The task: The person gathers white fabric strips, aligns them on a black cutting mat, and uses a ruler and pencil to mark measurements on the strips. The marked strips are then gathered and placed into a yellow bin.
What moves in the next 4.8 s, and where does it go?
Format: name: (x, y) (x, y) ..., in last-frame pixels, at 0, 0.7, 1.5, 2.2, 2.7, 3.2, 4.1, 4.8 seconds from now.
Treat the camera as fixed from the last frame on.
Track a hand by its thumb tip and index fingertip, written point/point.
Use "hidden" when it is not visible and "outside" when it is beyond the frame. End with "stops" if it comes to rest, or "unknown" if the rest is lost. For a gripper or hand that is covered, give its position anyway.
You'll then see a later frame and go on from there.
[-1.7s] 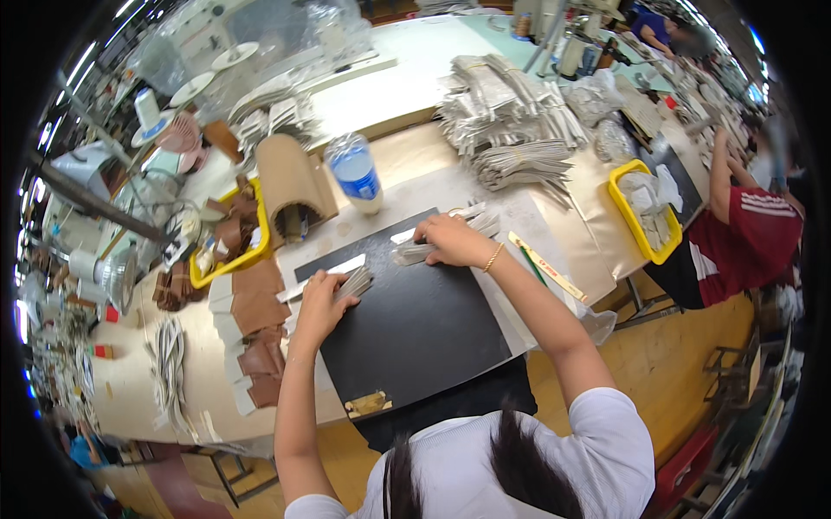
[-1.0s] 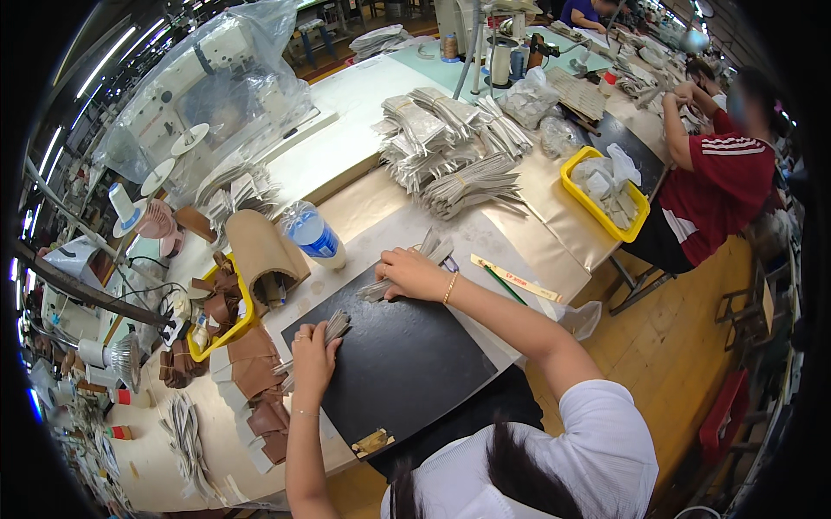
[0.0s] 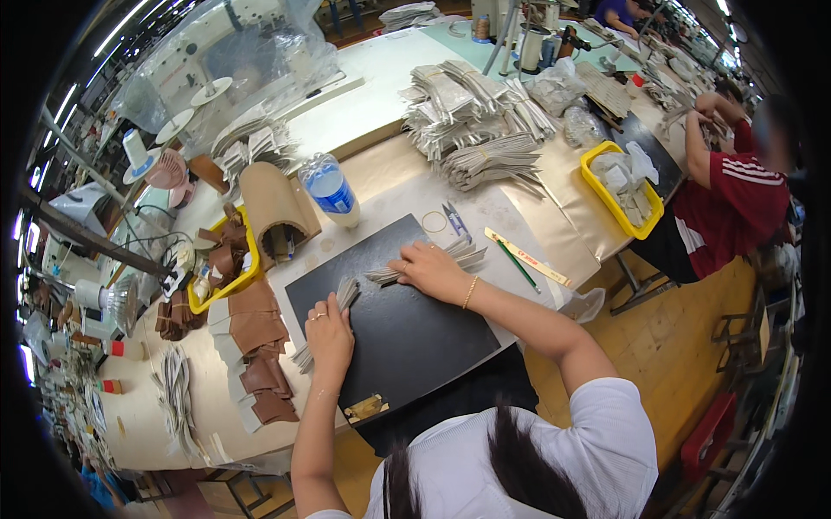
stack of grey-white fabric strips: (331, 318) (364, 315) (359, 318) (359, 318) (356, 332) (399, 363) (349, 337) (382, 351)
tan rubber band: (434, 222) (434, 222) (431, 221) (432, 233) (405, 279) (389, 327) (407, 283) (397, 351)
left hand: (344, 311)/(332, 295) (356, 299)/(361, 281) (367, 330)/(344, 299) (366, 328)/(345, 305) (342, 335)/(348, 307) (392, 352)/(399, 342) (356, 341)/(322, 309) (368, 343)/(362, 321)
right hand: (402, 283)/(393, 266) (372, 314)/(363, 298) (425, 243)/(426, 228) (426, 230)/(425, 228) (391, 290)/(390, 272) (395, 364)/(362, 306) (474, 246)/(440, 220) (411, 385)/(415, 371)

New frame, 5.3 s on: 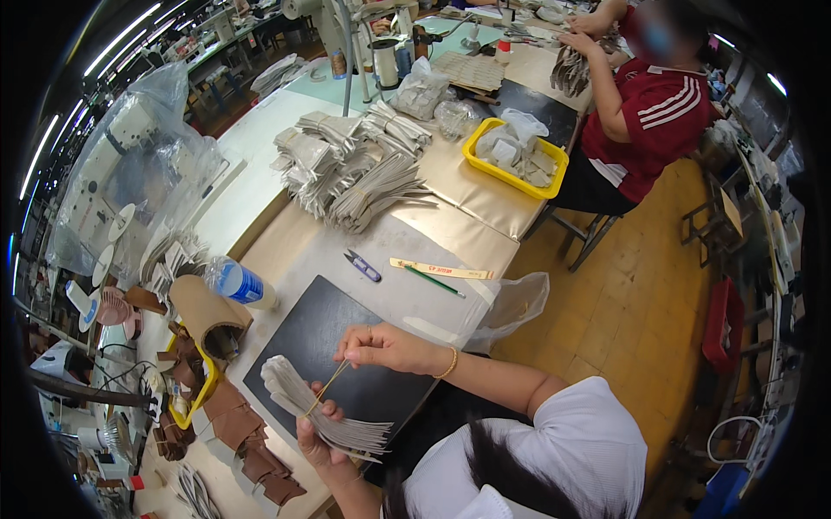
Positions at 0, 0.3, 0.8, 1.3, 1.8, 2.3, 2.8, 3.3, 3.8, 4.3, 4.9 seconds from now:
stack of grey-white fabric strips: (316, 414) (337, 390) (370, 281) (399, 219) (392, 214) stops
bundle of white fabric strips: (400, 127) (400, 127) (400, 127) (400, 127) (400, 127) (398, 130) (390, 121) (363, 94) (336, 393) (355, 399) (340, 408)
tan rubber band: (326, 387) (340, 393) (400, 280) hidden hidden hidden hidden hidden hidden hidden hidden
left hand: (303, 422)/(301, 380) (340, 398)/(320, 370) (379, 379)/(328, 348) (377, 385)/(344, 362) (385, 368)/(358, 349) (395, 370)/(374, 353) (396, 367)/(375, 350) (378, 364)/(351, 350) (330, 391)/(335, 378) (342, 391)/(348, 376) (352, 397)/(349, 381)
right hand: (350, 360)/(353, 365) (351, 383)/(341, 368) (390, 307)/(374, 267) (402, 233)/(387, 217) (392, 183)/(387, 169) (385, 139)/(387, 141) (386, 121)/(392, 124) (368, 101)/(359, 104) (348, 388)/(344, 381) (361, 390)/(359, 383) (363, 381)/(365, 381)

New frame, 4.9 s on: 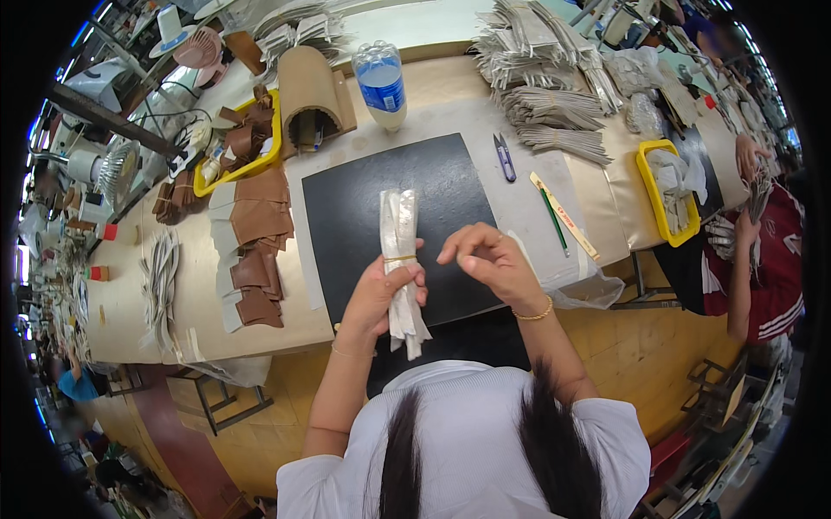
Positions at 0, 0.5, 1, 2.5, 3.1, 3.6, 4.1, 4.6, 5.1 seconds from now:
bundle of white fabric strips: (401, 270) (415, 266) (406, 267) (409, 275) (419, 279) (423, 281) (403, 280) (376, 273) (368, 271)
tan rubber band: (400, 258) (410, 269) (432, 274) (486, 165) stops
single white fabric strip: hidden hidden hidden hidden hidden (451, 254) (443, 288) (462, 137) (449, 148)
left hand: (418, 267)/(420, 249) (436, 279)/(428, 255) (411, 289)/(414, 262) (418, 279)/(424, 272) (416, 270)/(431, 274) (421, 270)/(441, 277) (400, 268)/(415, 268) (390, 267)/(394, 263) (391, 265)/(392, 256)
right hand: (460, 262)/(460, 264) (425, 269)/(430, 262) (448, 282)/(456, 271) (442, 244)/(442, 234) (439, 271)/(439, 260) (446, 262)/(443, 251) (456, 292)/(449, 290) (461, 135)/(459, 134) (395, 253)/(397, 243)

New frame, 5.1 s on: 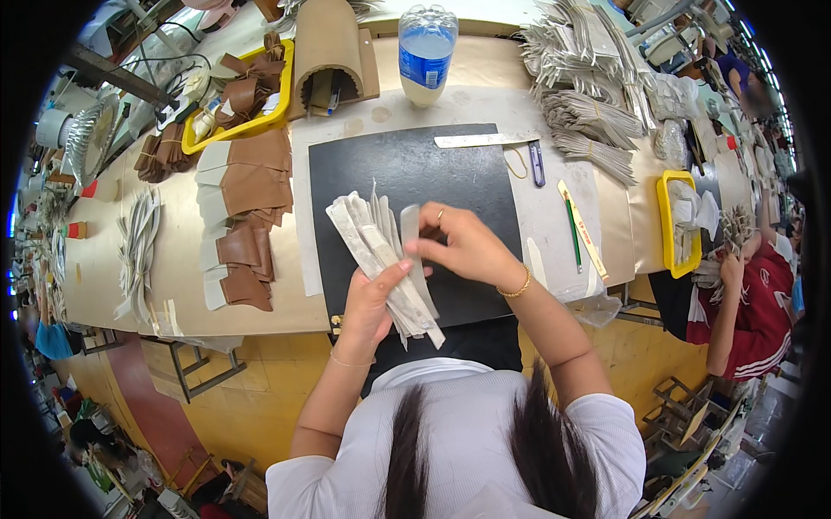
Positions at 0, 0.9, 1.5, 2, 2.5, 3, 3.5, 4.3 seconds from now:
bundle of white fabric strips: (380, 266) (368, 275) (374, 274) (373, 277) (379, 281) (389, 278) (392, 277) (321, 292)
single white fabric strip: (413, 253) (480, 155) (482, 153) (484, 157) (490, 153) (489, 150) (494, 156) (494, 156)
left hand: (405, 260)/(405, 247) (390, 274)/(387, 255) (394, 273)/(395, 261) (392, 275)/(393, 264) (396, 277)/(400, 268) (405, 278)/(409, 268) (414, 279)/(414, 270) (338, 286)/(340, 275)
right hand: (411, 247)/(413, 236) (473, 147)/(481, 147) (463, 151)/(470, 145) (476, 164)/(487, 152) (503, 164)/(511, 157) (512, 164)/(516, 163) (419, 258)/(421, 240) (440, 234)/(441, 203)

